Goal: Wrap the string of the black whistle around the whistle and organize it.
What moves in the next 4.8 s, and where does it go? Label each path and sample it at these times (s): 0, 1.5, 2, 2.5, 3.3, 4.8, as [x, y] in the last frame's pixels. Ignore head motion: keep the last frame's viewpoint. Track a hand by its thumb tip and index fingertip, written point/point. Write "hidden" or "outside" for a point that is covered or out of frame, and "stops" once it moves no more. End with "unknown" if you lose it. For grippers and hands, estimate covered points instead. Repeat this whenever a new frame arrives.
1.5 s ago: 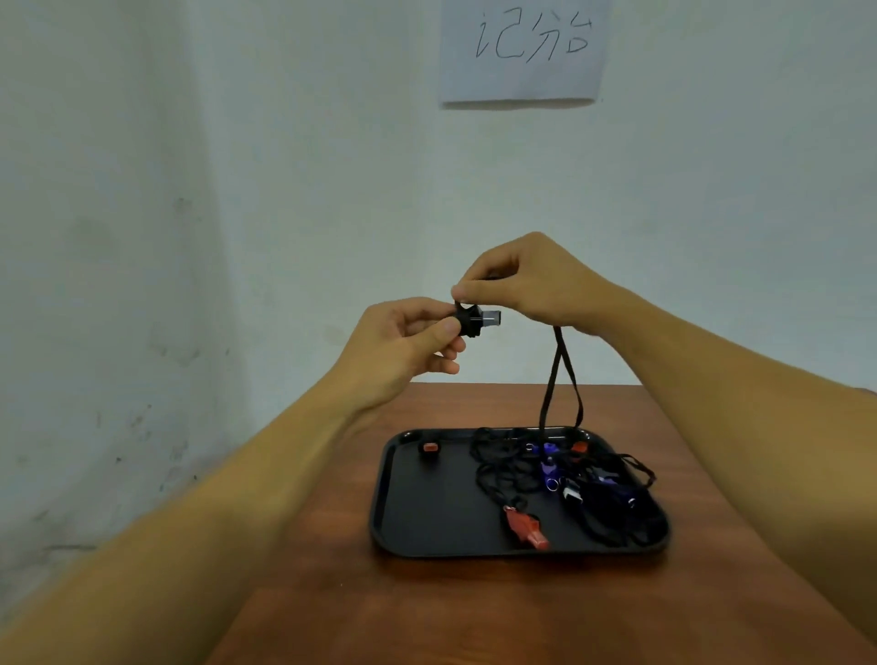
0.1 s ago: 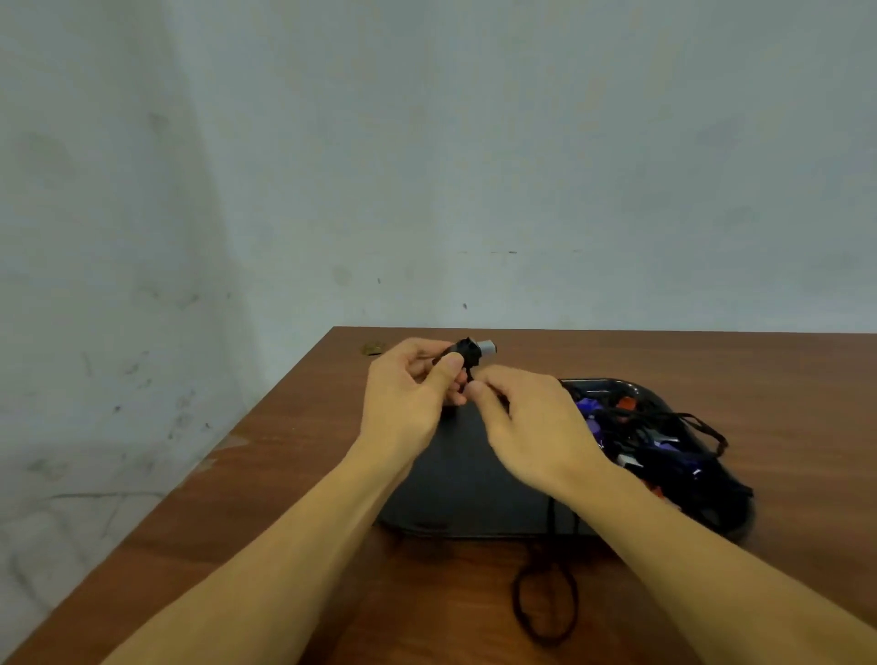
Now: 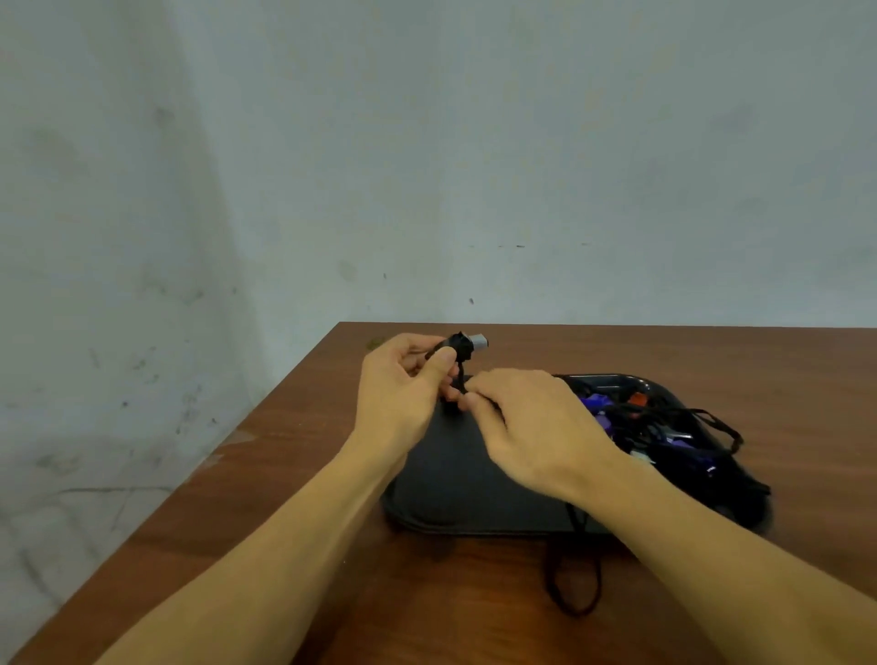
black whistle with black string: [462, 346] [449, 360] [478, 399] [469, 372] [452, 374] [476, 404]
left hand: [446, 356]/[446, 347] [432, 373]/[434, 360] [459, 403]/[465, 389] [457, 384]/[461, 372] [439, 383]/[438, 375] [499, 415]/[500, 390]
right hand: [465, 391]/[469, 416] [464, 401]/[454, 404] [474, 356]/[478, 365] [481, 371]/[470, 394] [482, 386]/[482, 402] [484, 375]/[483, 379]

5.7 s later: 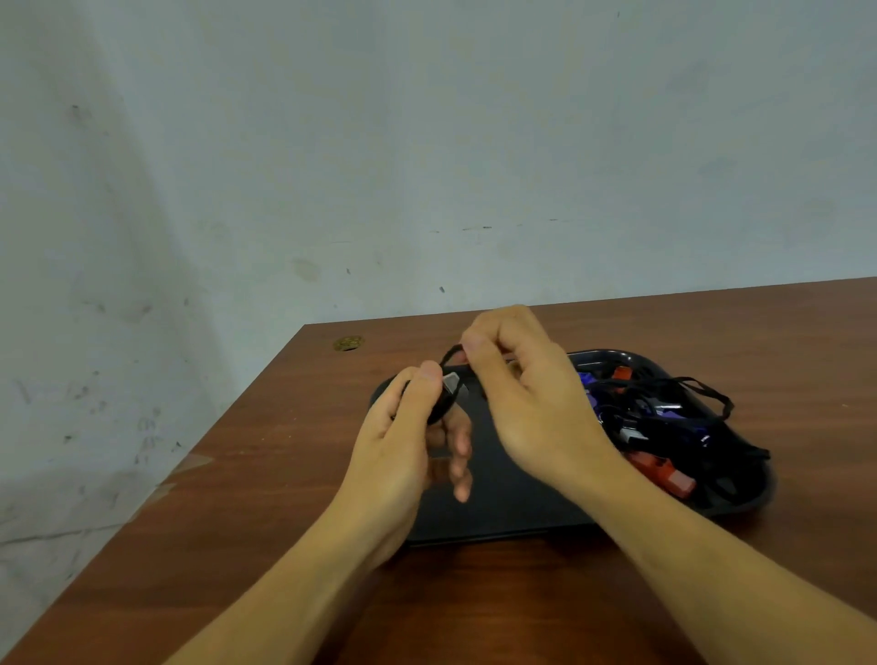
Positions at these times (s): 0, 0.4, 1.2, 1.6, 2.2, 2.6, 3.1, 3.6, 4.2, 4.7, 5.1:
black whistle with black string: [444, 392] [428, 389] [456, 405] [427, 379] [410, 400] [398, 394] [419, 414] [443, 420] [432, 418] [422, 416] [421, 432]
left hand: [440, 359]/[469, 383] [432, 365]/[437, 406] [467, 424]/[474, 380] [425, 363]/[459, 373] [401, 366]/[448, 380] [384, 375]/[417, 397] [421, 381]/[433, 409] [436, 365]/[484, 399] [438, 387]/[449, 435] [452, 399]/[458, 393] [460, 415]/[445, 399]
right hand: [468, 340]/[457, 366] [438, 360]/[478, 390] [445, 360]/[452, 396] [463, 367]/[463, 399] [451, 381]/[444, 394] [427, 393]/[456, 441] [436, 390]/[422, 385] [447, 379]/[438, 381] [444, 381]/[434, 395] [455, 379]/[432, 401] [449, 391]/[419, 405]

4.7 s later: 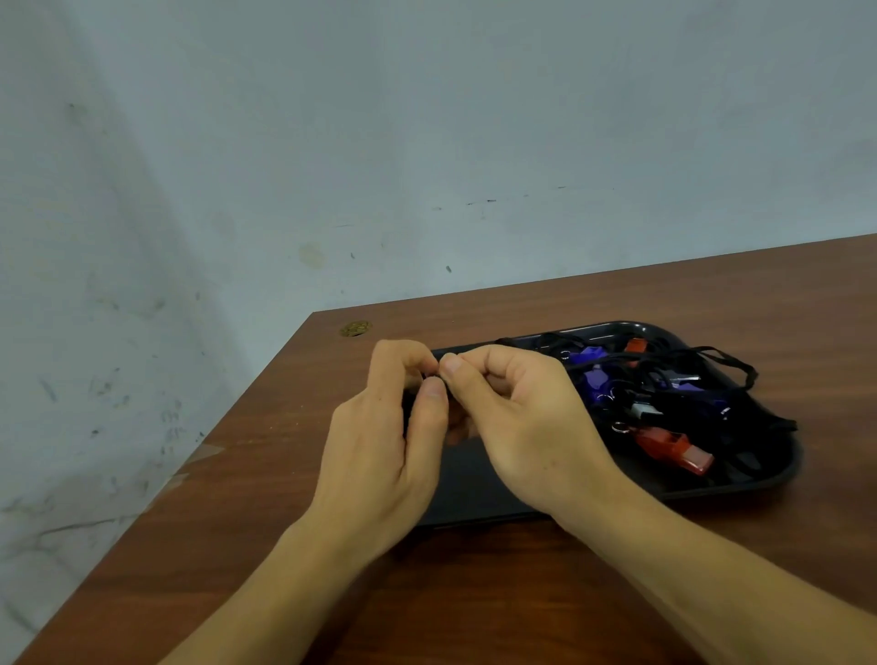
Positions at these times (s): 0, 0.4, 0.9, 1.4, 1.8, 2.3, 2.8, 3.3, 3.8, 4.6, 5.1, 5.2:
black whistle with black string: [412, 399] [412, 415] [385, 391] [389, 389] [416, 386] [440, 399] [426, 402] [407, 396] [399, 389] [432, 364] [434, 343] [440, 351]
left hand: [442, 380]/[447, 374] [451, 396]/[434, 380] [412, 363]/[417, 376] [408, 387]/[410, 362] [421, 379]/[421, 386] [429, 374]/[439, 394] [395, 354]/[419, 376] [387, 346]/[405, 395] [375, 373]/[403, 390] [418, 352]/[414, 356] [421, 354]/[418, 344] [424, 367]/[421, 342]
right hand: [448, 359]/[425, 383] [442, 372]/[412, 388] [428, 390]/[396, 383] [428, 390]/[391, 399] [432, 385]/[413, 391] [442, 389]/[427, 397] [438, 387]/[427, 409] [430, 398]/[413, 379] [403, 411]/[379, 381] [456, 364]/[443, 335] [458, 356]/[446, 311] [455, 349]/[443, 310]

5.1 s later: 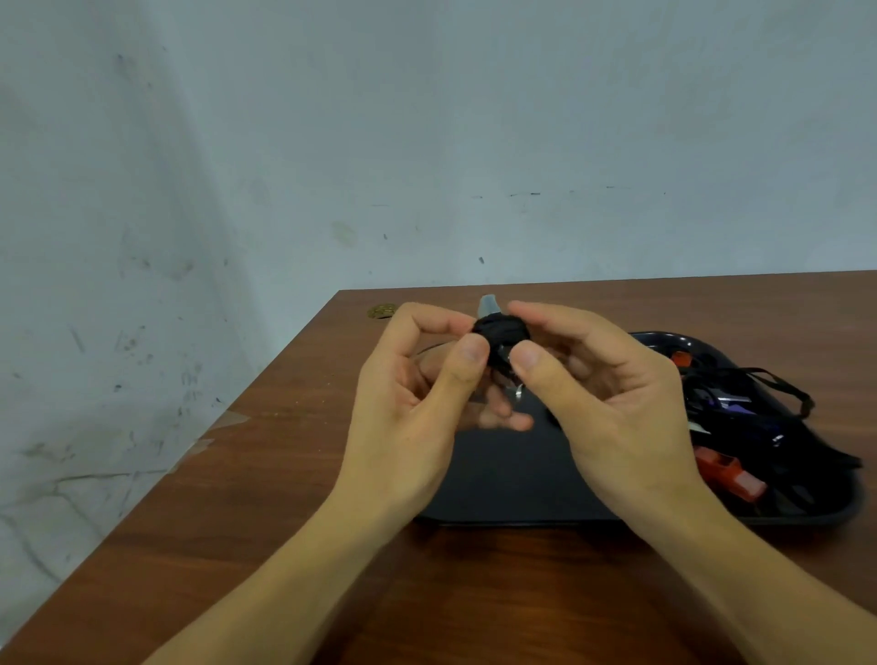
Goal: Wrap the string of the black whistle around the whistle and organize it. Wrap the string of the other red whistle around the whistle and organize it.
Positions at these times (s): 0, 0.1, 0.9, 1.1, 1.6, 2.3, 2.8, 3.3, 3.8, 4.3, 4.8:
black whistle with black string: [499, 336] [501, 345] [508, 363] [507, 363] [509, 345] [484, 379] [468, 426] [470, 445] [469, 451] [481, 455] [481, 455]
left hand: [485, 346]/[478, 335] [480, 360]/[479, 333] [484, 374]/[484, 364] [486, 371]/[492, 362] [499, 363]/[498, 328] [482, 397]/[466, 359] [459, 406]/[457, 394] [456, 412]/[463, 437] [443, 428]/[462, 438] [435, 429]/[457, 432] [548, 358]/[553, 361]
right hand: [526, 353]/[516, 304] [519, 345]/[511, 303] [526, 363]/[504, 336] [523, 361]/[507, 342] [520, 346]/[501, 324] [484, 406]/[488, 355] [458, 431]/[466, 425] [463, 431]/[483, 435] [439, 429]/[491, 424] [508, 410]/[524, 381] [627, 408]/[621, 404]

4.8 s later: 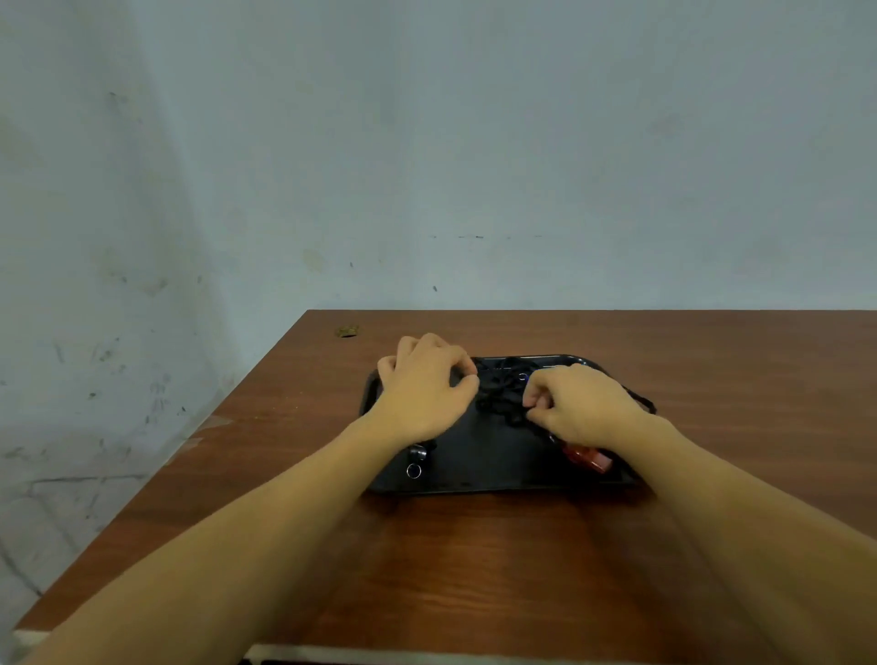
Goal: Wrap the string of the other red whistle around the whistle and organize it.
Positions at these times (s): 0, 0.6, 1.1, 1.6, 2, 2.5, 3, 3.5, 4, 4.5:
red whistle with black string: [586, 457] [588, 344] [569, 315] [545, 294] [495, 297] [369, 252] [441, 285] [439, 316] [469, 343] [489, 348]
left hand: [472, 373]/[477, 376] [563, 302]/[548, 273] [560, 274]/[561, 275] [562, 244]/[579, 262] [504, 271]/[521, 286] [383, 226]/[392, 271] [449, 300]/[451, 307] [426, 313]/[430, 309] [448, 350]/[441, 340] [470, 356]/[463, 348]
right hand: [530, 410]/[525, 408] [562, 211]/[565, 201] [588, 186]/[590, 176] [551, 231]/[516, 249] [512, 245]/[519, 293] [698, 295]/[714, 330] [484, 318]/[463, 315] [431, 358]/[429, 360] [449, 312]/[458, 322] [482, 331]/[480, 350]

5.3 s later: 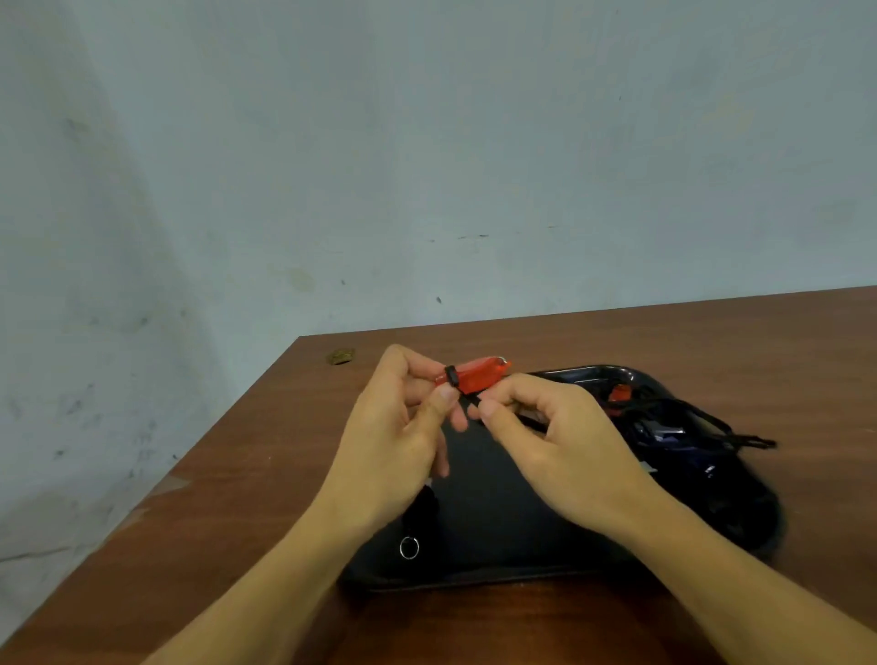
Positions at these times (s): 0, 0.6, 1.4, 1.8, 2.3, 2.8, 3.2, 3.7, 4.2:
red whistle with black string: [474, 374] [487, 423] [495, 432] [479, 393] [453, 415] [499, 468] [507, 445] [447, 382] [486, 453]
left hand: [444, 383]/[441, 381] [453, 431]/[454, 420] [462, 425]/[464, 445] [446, 401]/[451, 432] [430, 419]/[423, 427] [458, 445]/[458, 470] [475, 445]/[487, 463] [421, 393]/[420, 423] [453, 450]/[443, 465]
right hand: [481, 404]/[467, 423] [494, 383]/[492, 393] [491, 391]/[505, 437] [482, 385]/[471, 419] [468, 427]/[475, 431] [473, 426]/[491, 435] [459, 405]/[485, 426] [470, 415]/[453, 426] [478, 413]/[483, 425]

